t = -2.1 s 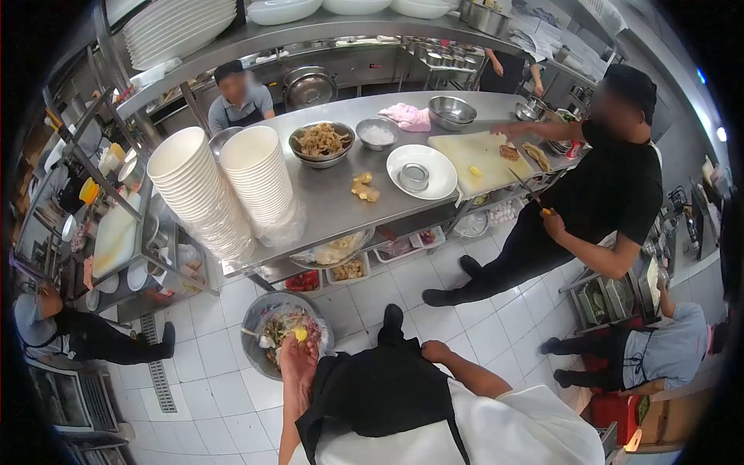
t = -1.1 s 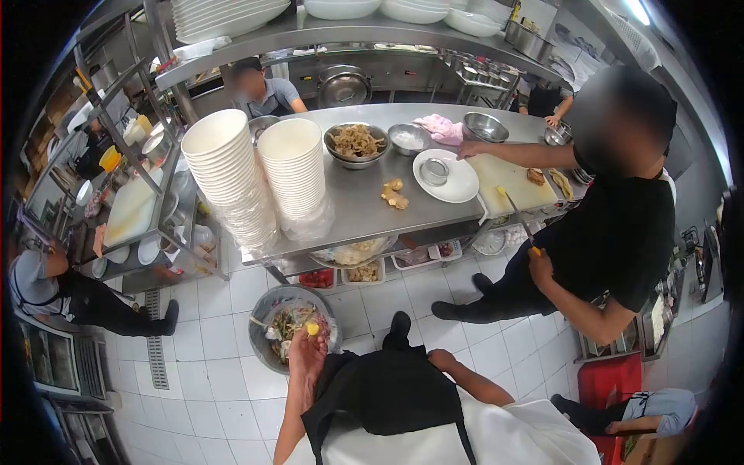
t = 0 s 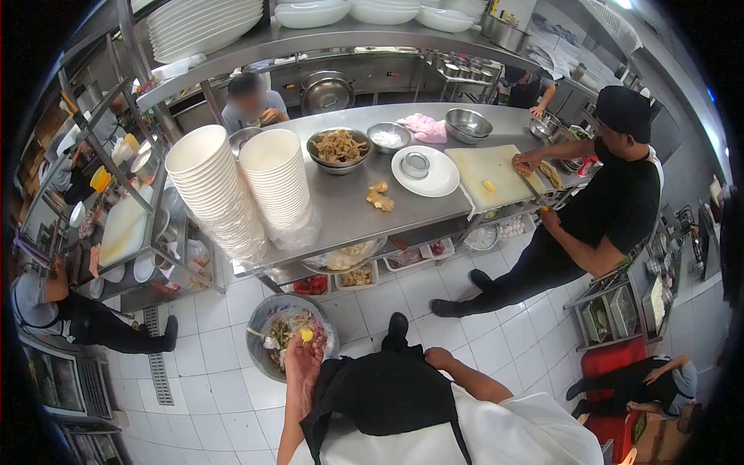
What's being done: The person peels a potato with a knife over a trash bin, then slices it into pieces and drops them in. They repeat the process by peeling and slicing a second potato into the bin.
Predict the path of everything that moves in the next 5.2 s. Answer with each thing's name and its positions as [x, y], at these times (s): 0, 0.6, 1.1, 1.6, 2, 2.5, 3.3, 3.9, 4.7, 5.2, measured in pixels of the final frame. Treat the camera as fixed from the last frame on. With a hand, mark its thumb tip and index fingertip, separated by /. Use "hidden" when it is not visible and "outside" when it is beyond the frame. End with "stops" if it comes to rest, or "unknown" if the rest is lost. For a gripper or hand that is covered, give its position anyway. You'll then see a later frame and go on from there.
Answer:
peeled yellow ginger piece: [306, 335] [309, 339] [307, 339] [304, 339] [304, 341] [282, 335] [273, 349] [276, 312] [312, 265] [299, 270]
large knife with orange handle: [535, 192] [535, 192] [535, 192] [535, 192] [535, 192] [535, 192] [535, 192] [535, 192] [494, 159] [472, 159]
left hand: [297, 334]/[308, 331] [300, 337]/[309, 336] [298, 338]/[307, 337] [295, 338]/[304, 336] [296, 340]/[305, 337] [274, 340]/[279, 331] [263, 353]/[269, 342] [269, 314]/[272, 308] [310, 265]/[304, 263] [298, 273]/[292, 268]
right hand: [424, 361]/[426, 360] [427, 361]/[428, 362] [427, 361]/[427, 361] [426, 360]/[428, 360] [425, 361]/[427, 361] [433, 325]/[434, 323] [403, 336]/[407, 337] [456, 202]/[456, 212] [503, 181]/[512, 185] [482, 201]/[487, 201]

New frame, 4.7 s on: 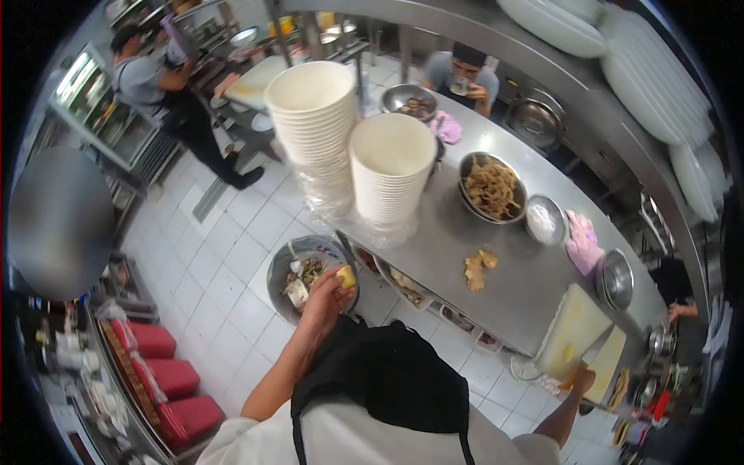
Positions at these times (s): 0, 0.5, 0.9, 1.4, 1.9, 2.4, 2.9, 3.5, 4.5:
peeled yellow ginger piece: [345, 277] [330, 271] [329, 288] [279, 287] [247, 285] [235, 295] [232, 295] [237, 286] [239, 281]
large knife with orange handle: [591, 352] [580, 350] [387, 288] [265, 313] [237, 303] [242, 288] [278, 287] [235, 292] [231, 284]
left hand: [340, 278]/[344, 267] [325, 273]/[329, 261] [323, 293]/[328, 279] [269, 292]/[279, 282] [238, 288]/[247, 281] [228, 295]/[237, 286] [224, 296]/[235, 288] [229, 286]/[241, 278] [231, 287]/[243, 278]
right hand: [583, 361]/[584, 371] [541, 369]/[545, 372] [401, 315]/[406, 309] [294, 298]/[300, 296] [259, 297]/[263, 295] [258, 302]/[266, 303] [283, 302]/[291, 303] [253, 302]/[258, 302] [251, 294]/[260, 295]

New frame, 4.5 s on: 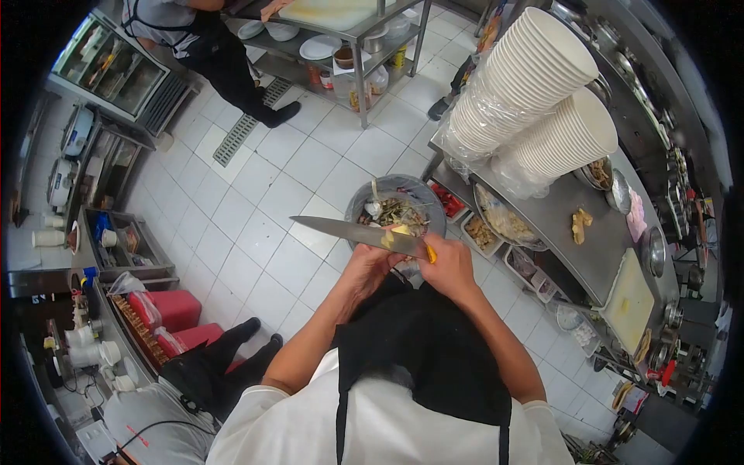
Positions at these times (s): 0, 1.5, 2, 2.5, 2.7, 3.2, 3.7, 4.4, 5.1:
peeled yellow ginger piece: [400, 232] [414, 228] [417, 232] [406, 234] [406, 239] [405, 237] [403, 234] [410, 230] [414, 226]
large knife with orange handle: [372, 236] [394, 241] [390, 249] [385, 245] [409, 224] [393, 234] [405, 219] [400, 226] [388, 244]
left hand: [394, 241]/[400, 228] [401, 234]/[411, 228] [405, 233]/[411, 226] [398, 235]/[403, 229] [404, 240]/[403, 231] [405, 244]/[405, 230] [400, 236]/[402, 224] [400, 232]/[402, 220] [400, 227]/[411, 219]
right hand: [420, 249]/[430, 249] [438, 255]/[444, 253] [439, 257]/[448, 256] [436, 255]/[442, 253] [446, 252]/[452, 254] [437, 254]/[442, 254] [439, 252]/[442, 250] [436, 253]/[441, 249] [439, 247]/[448, 249]

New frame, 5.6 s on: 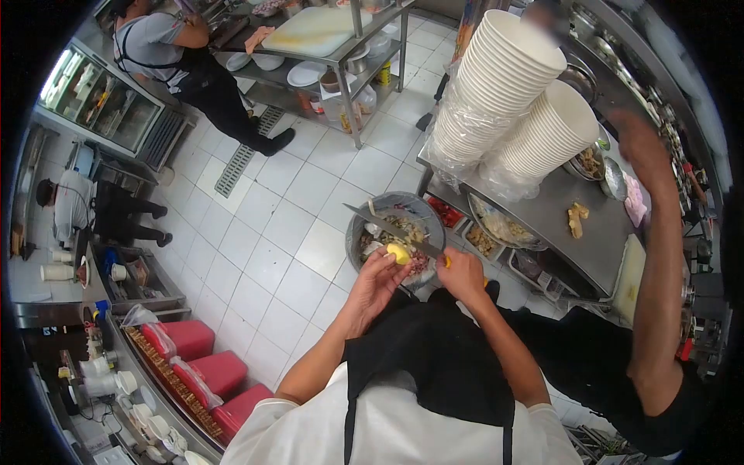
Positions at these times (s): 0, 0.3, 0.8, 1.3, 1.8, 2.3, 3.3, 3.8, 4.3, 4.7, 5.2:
peeled yellow ginger piece: [398, 252] [397, 248] [392, 255] [388, 258] [381, 254] [390, 255] [387, 249] [380, 258] [385, 249] [381, 258] [390, 253]
large knife with orange handle: [401, 234] [379, 257] [392, 237] [373, 250] [400, 238] [385, 236] [369, 269] [381, 240] [364, 255] [395, 226] [367, 269]
left hand: [393, 256]/[396, 245] [393, 256]/[393, 244] [388, 260]/[389, 249] [385, 266]/[388, 255] [379, 261]/[380, 244] [386, 264]/[384, 244] [375, 252]/[386, 243] [371, 258]/[380, 246] [378, 257]/[387, 243] [374, 262]/[382, 247] [383, 261]/[388, 249]
right hand: [442, 259]/[447, 258] [426, 264]/[434, 265] [433, 264]/[437, 262] [416, 265]/[422, 262] [425, 262]/[429, 261] [425, 259]/[433, 258] [418, 262]/[426, 261] [428, 258]/[436, 257] [413, 263]/[422, 261] [430, 258]/[435, 259] [419, 266]/[428, 265]

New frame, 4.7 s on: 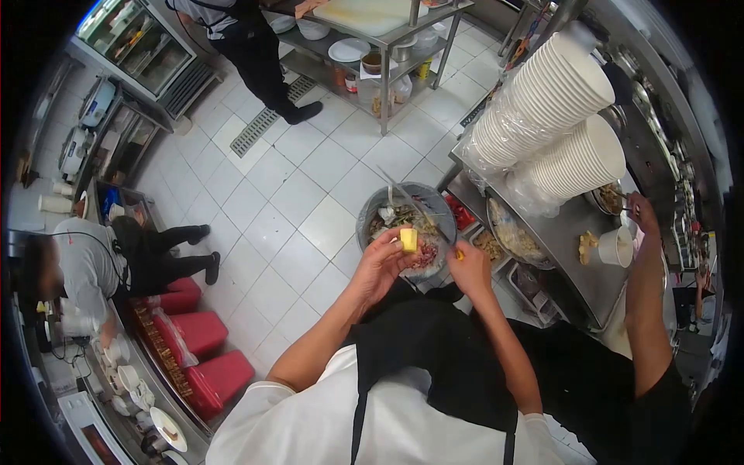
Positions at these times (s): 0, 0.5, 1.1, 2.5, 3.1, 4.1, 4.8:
peeled yellow ginger piece: [408, 239] [417, 236] [410, 231] [402, 234] hidden [381, 233] [429, 205]
large knife with orange handle: [422, 213] [390, 248] [389, 230] [411, 203] [423, 236] [453, 263] [446, 270]
left hand: [401, 242]/[409, 228] [410, 242]/[414, 232] [408, 245]/[412, 232] [396, 238]/[403, 218] [429, 268]/[442, 237] [371, 214]/[393, 216] [437, 223]/[434, 189]
right hand: [450, 251]/[454, 252] [443, 255]/[452, 256] [439, 251]/[446, 252] [445, 243]/[452, 242] [454, 263]/[467, 256] [464, 307]/[483, 305] [462, 307]/[470, 303]

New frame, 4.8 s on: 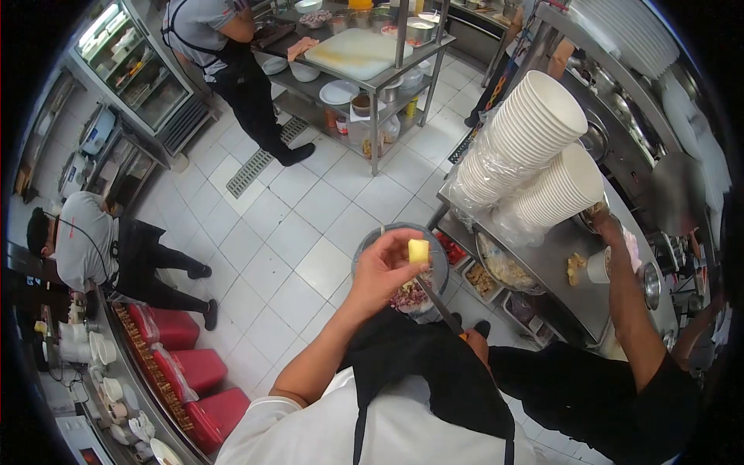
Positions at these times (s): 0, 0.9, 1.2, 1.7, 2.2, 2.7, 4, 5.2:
peeled yellow ginger piece: [417, 250] [494, 259] [533, 243] [443, 283] [429, 292] hidden hidden hidden
large knife with orange handle: [439, 305] [436, 312] [442, 315] [446, 315] [437, 264] [422, 256] [387, 275] [357, 284]
unpeeled knobby ginger piece: [573, 273] [573, 273] [573, 273] [573, 273] [573, 273] [573, 273] [573, 273] [470, 324]
left hand: [425, 266]/[421, 235] [500, 272]/[502, 252] [528, 226]/[547, 230] [445, 286]/[447, 280] [431, 279]/[434, 282] [428, 273]/[432, 271] [399, 285]/[400, 287] [370, 289]/[370, 293]
right hand: [457, 339]/[465, 334] [453, 340]/[460, 336] [452, 342]/[461, 341] [455, 341]/[459, 340] [441, 299]/[454, 293] [435, 293]/[440, 282] [501, 294]/[508, 287] [484, 323]/[475, 323]

